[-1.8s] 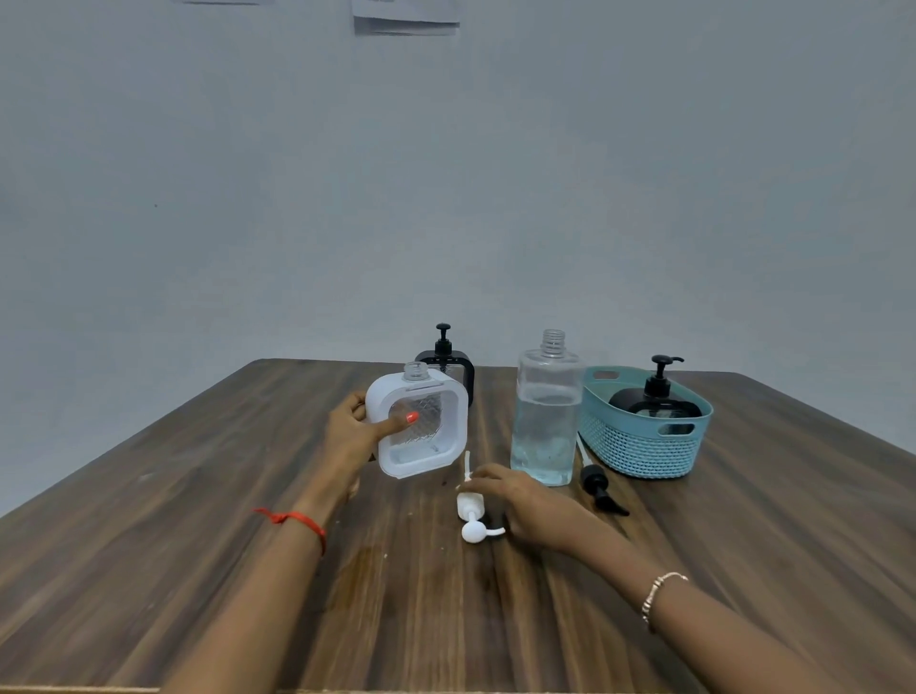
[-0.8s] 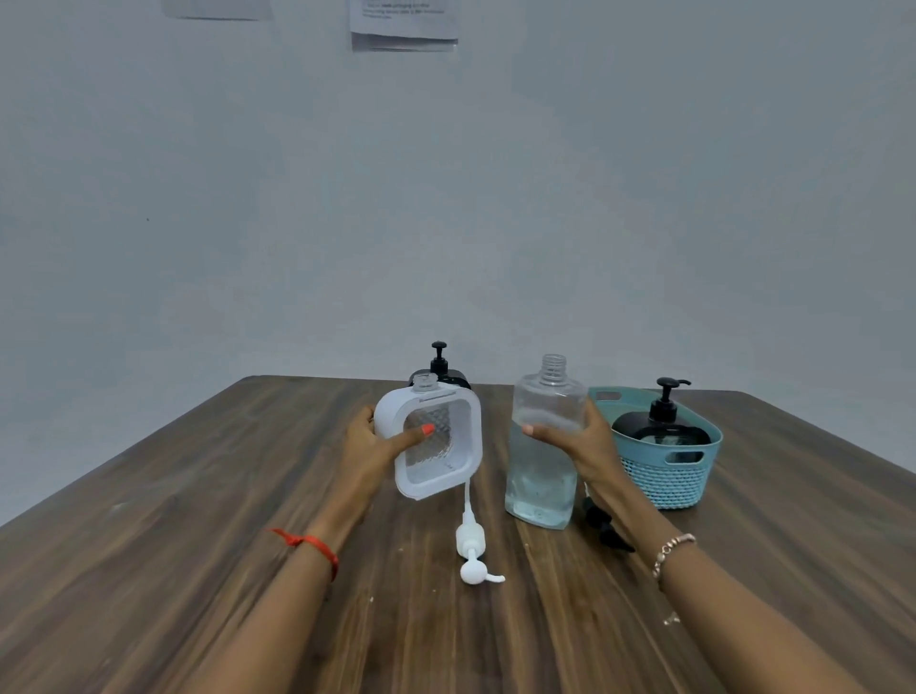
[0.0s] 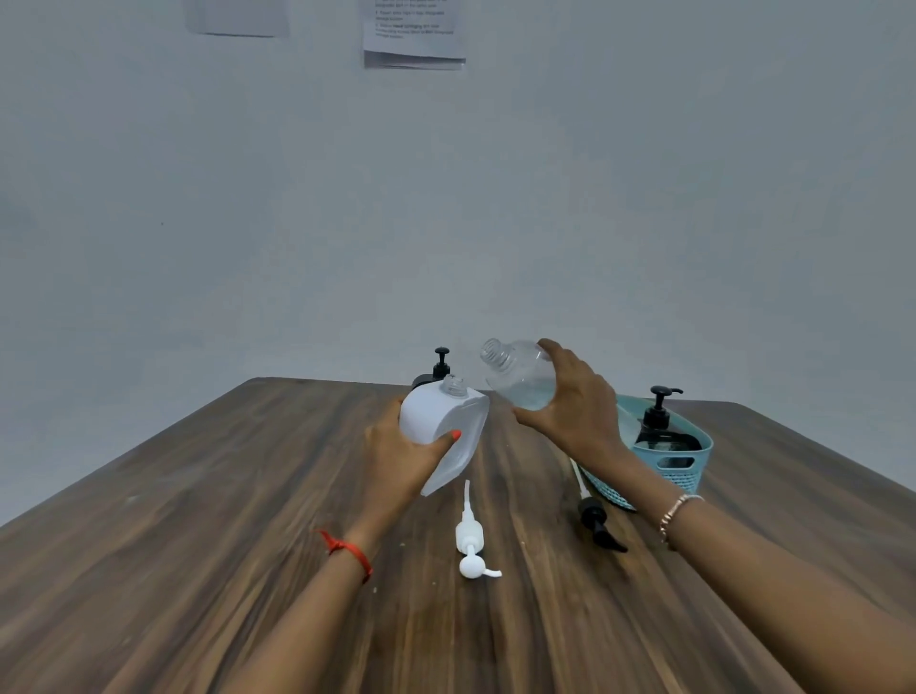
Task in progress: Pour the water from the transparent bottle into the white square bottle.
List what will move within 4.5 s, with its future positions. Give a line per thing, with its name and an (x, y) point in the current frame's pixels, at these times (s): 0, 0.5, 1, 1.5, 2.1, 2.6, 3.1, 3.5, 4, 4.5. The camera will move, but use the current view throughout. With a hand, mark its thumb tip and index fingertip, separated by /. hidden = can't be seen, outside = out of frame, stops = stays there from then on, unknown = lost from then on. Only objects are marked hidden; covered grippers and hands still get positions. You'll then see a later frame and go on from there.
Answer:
left hand: (456, 428)/(426, 394) (463, 430)/(432, 394) (461, 435)/(430, 395) (461, 440)/(430, 394) (460, 443)/(425, 399) (463, 443)/(427, 398) (459, 444)/(427, 401) stops
right hand: (512, 404)/(538, 341) (526, 424)/(532, 351) (532, 424)/(531, 352) (532, 417)/(529, 353) (529, 425)/(527, 356) (528, 424)/(528, 356) (525, 426)/(526, 356) (522, 428)/(522, 358) stops

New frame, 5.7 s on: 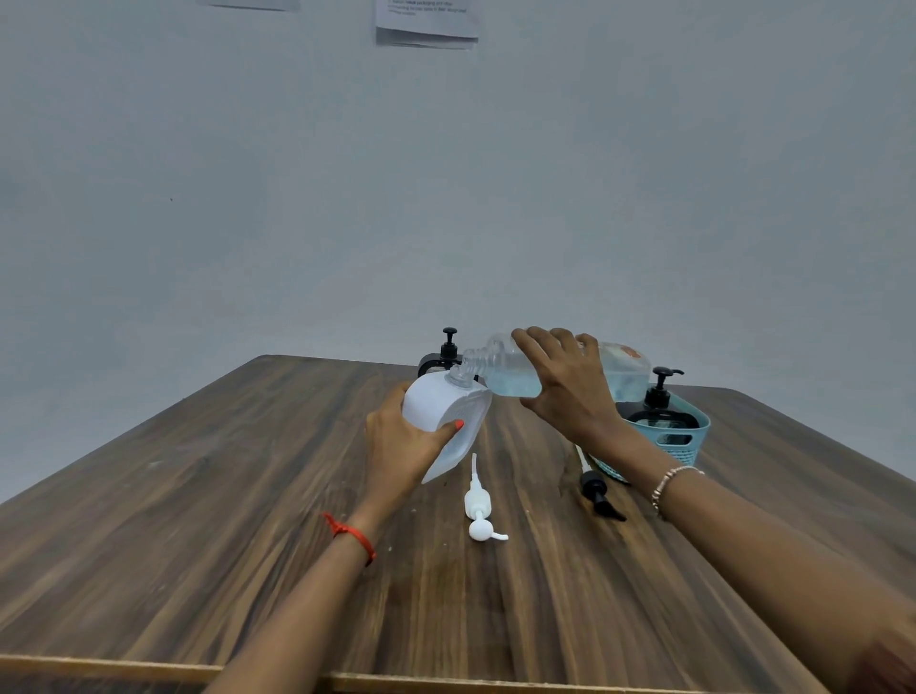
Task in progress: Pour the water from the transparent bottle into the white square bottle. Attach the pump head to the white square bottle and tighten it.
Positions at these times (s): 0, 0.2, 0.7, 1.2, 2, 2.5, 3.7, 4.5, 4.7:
white square bottle: (447, 419) (447, 420) (448, 424) (442, 429) (436, 427) (429, 429) (489, 428) stops
white pump head: (478, 505) (478, 505) (478, 505) (478, 505) (478, 505) (490, 476) (496, 346) (486, 360) (489, 358)
tall transparent bottle: (558, 368) (559, 369) (559, 378) (542, 425) (551, 430) stops
left hand: (460, 417)/(426, 381) (461, 418)/(428, 382) (461, 420)/(426, 384) (456, 424)/(426, 395) (438, 420)/(418, 390) (429, 422)/(410, 389) (485, 425)/(470, 384) stops
right hand: (523, 402)/(520, 335) (523, 403)/(520, 336) (519, 407)/(522, 340) (519, 415)/(541, 371) (574, 404)/(568, 356) (495, 484)/(479, 467) (473, 360)/(493, 375) (491, 371)/(488, 345) (475, 373)/(472, 365)

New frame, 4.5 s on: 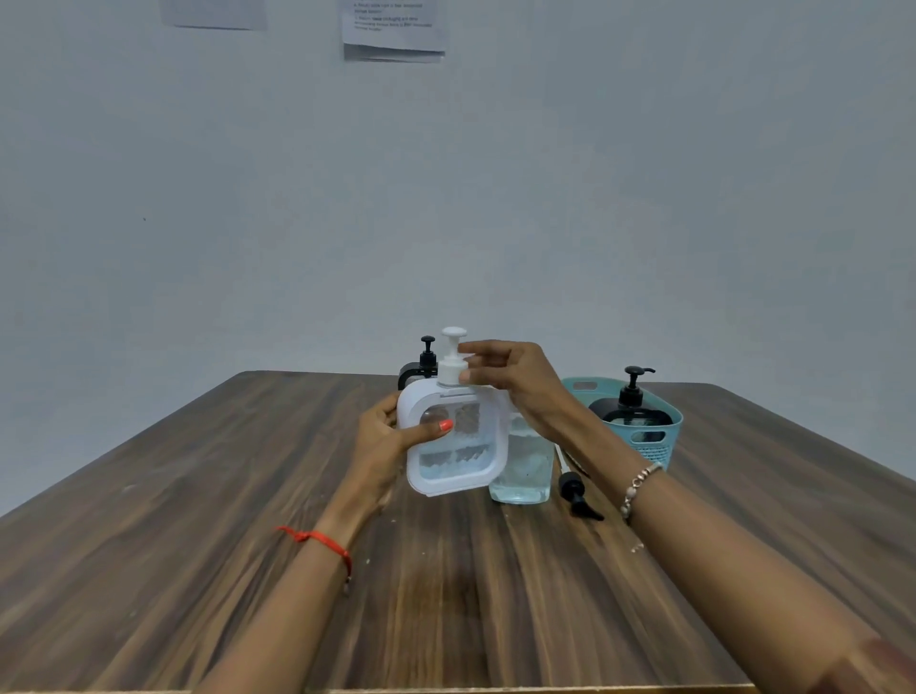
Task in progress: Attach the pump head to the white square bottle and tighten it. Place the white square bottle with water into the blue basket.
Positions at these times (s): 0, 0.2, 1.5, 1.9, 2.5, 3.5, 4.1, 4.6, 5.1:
white square bottle: (454, 436) (453, 434) (480, 445) (582, 385) (644, 315) (615, 408) (599, 408) stops
white pump head: (452, 368) (454, 366) (482, 375) (599, 322) (654, 275) (619, 379) (608, 384) stops
left hand: (449, 431)/(437, 398) (455, 432)/(436, 395) (480, 436)/(461, 400) (592, 380)/(546, 327) (630, 301)/(614, 293) (603, 381)/(600, 404) (603, 401)/(594, 404) (650, 348)/(642, 373) (422, 355)/(417, 346)
right hand: (460, 378)/(456, 352) (443, 381)/(440, 374) (496, 420)/(481, 388) (614, 375)/(599, 324) (661, 314)/(656, 276) (637, 393)/(634, 397) (645, 387)/(630, 393) (676, 314)/(661, 285) (447, 337)/(442, 310)

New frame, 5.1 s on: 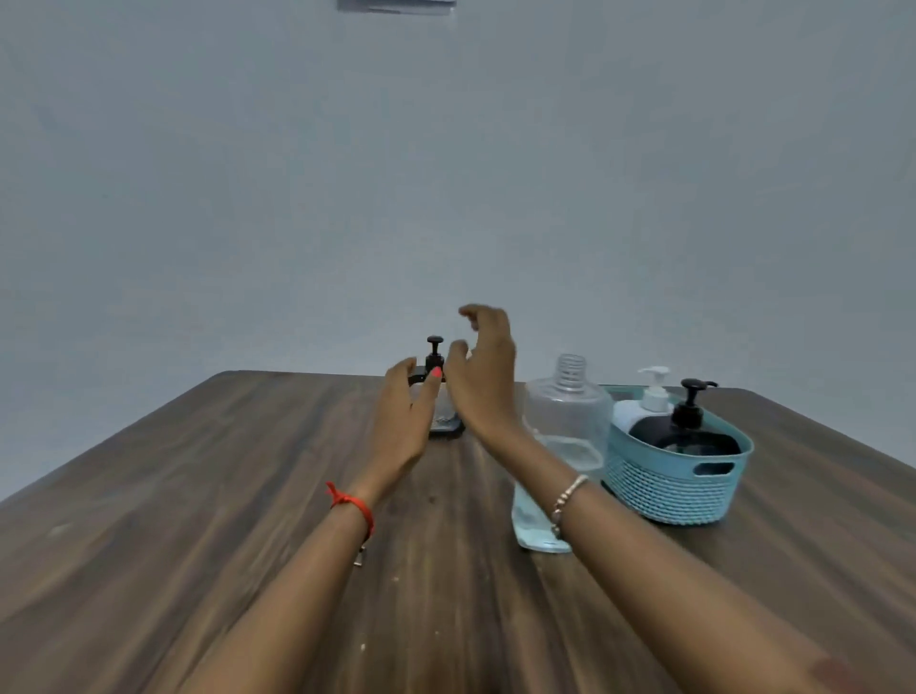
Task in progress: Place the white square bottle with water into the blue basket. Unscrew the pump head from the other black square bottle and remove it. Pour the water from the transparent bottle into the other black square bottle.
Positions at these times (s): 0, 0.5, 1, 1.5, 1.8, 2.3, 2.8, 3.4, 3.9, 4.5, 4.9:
black square bottle: (438, 403) (432, 400) (410, 426) (418, 453) (439, 469) (441, 502) (436, 494) (419, 517) (374, 491) (390, 489) (399, 474)
black pump head: (435, 359) (433, 361) (412, 373) (434, 391) (444, 401) (447, 420) (444, 415) (464, 365) (480, 526) (462, 562) (464, 558)
left hand: (433, 365)/(426, 353) (433, 396)/(417, 386) (411, 404)/(387, 394) (427, 435)/(411, 405) (441, 453)/(429, 420) (451, 481)/(434, 450) (439, 467)/(424, 434) (420, 491)/(412, 458) (372, 460)/(349, 446) (387, 459)/(367, 443) (387, 446)/(375, 437)
right hand: (466, 343)/(458, 308) (436, 395)/(466, 379) (431, 403)/(443, 382) (405, 391)/(416, 398) (417, 403)/(429, 404) (449, 428)/(433, 405) (439, 415)/(440, 374) (464, 384)/(455, 354) (501, 533)/(466, 526) (502, 564)/(447, 532) (565, 458)/(591, 422)

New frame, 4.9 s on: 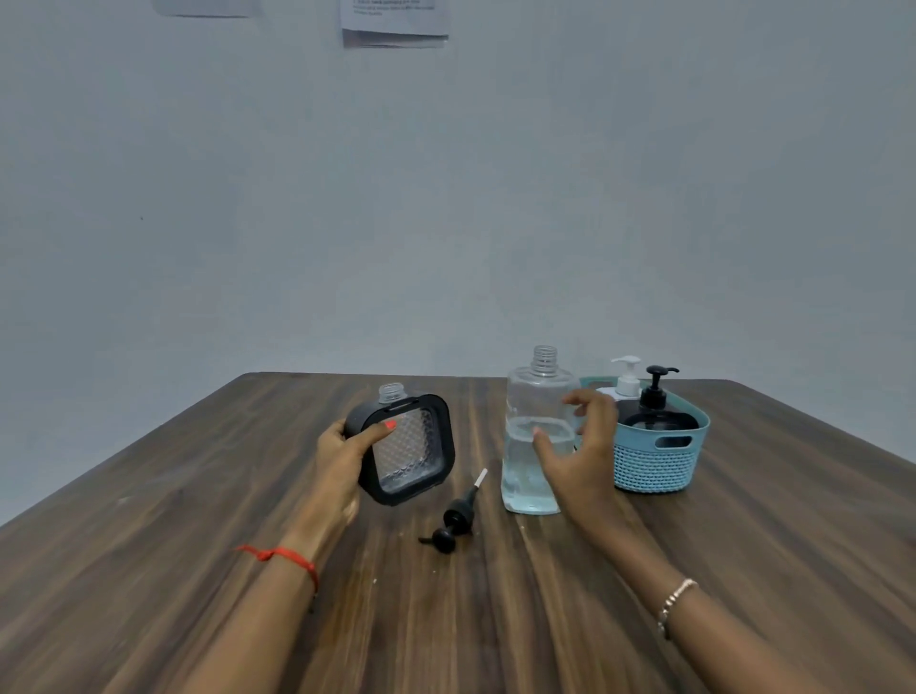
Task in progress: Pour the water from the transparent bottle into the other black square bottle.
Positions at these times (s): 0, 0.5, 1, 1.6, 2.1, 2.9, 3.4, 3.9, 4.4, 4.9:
tall transparent bottle: (540, 435) (540, 443) (545, 402) (586, 382) (597, 378) (600, 380) (597, 382) (595, 383) (592, 384) (586, 385)
black square bottle: (402, 446) (422, 436) (432, 432) (454, 434) (463, 438) (470, 446) (468, 448) (466, 453) (465, 456) (459, 458)
left hand: (393, 424)/(383, 417) (422, 424)/(398, 406) (441, 426)/(410, 404) (464, 430)/(430, 399) (473, 434)/(439, 402) (479, 440)/(447, 413) (477, 443)/(444, 415) (474, 447)/(441, 418) (473, 449)/(437, 418) (469, 451)/(431, 421)
right hand: (538, 430)/(558, 398) (508, 431)/(544, 390) (504, 408)/(534, 339) (555, 413)/(542, 339) (568, 421)/(548, 340) (573, 422)/(549, 341) (570, 422)/(546, 341) (569, 423)/(545, 344) (570, 422)/(541, 345) (562, 423)/(535, 345)

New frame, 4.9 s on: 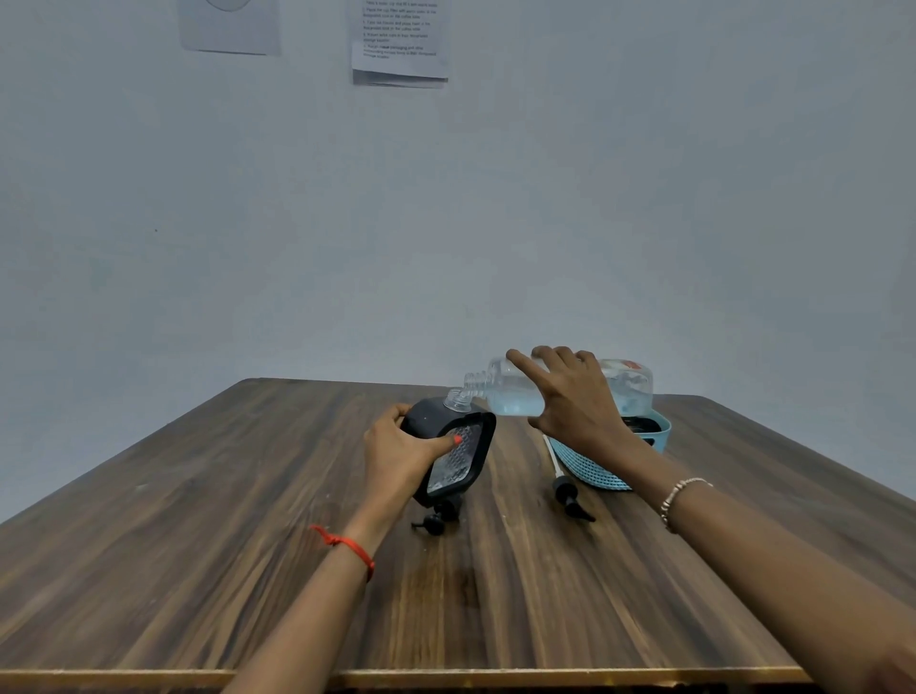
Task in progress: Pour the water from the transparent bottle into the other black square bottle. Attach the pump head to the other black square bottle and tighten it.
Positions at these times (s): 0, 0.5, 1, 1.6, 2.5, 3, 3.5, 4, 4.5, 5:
tall transparent bottle: (560, 388) (559, 389) (557, 388) (554, 392) (521, 426) (519, 433) stops
black square bottle: (449, 448) (448, 452) (446, 452) (443, 455) (418, 454) (404, 453) (397, 451) (427, 442) (444, 436) (457, 443)
black pump head: (445, 511) (445, 511) (445, 511) (445, 511) (445, 511) (445, 511) (462, 415) (468, 295) (452, 365) (460, 375)
left hand: (458, 442)/(426, 416) (456, 446)/(425, 421) (456, 447)/(422, 422) (453, 448)/(421, 425) (429, 444)/(398, 427) (414, 441)/(386, 426) (406, 439)/(379, 423) (435, 430)/(405, 410) (452, 423)/(421, 398) (461, 431)/(434, 405)
right hand: (540, 422)/(517, 353) (539, 426)/(514, 355) (539, 427)/(513, 356) (534, 427)/(509, 358) (512, 424)/(520, 373) (527, 402)/(521, 370) (456, 432)/(443, 406) (455, 313)/(460, 294) (431, 381)/(445, 373) (463, 370)/(459, 362)

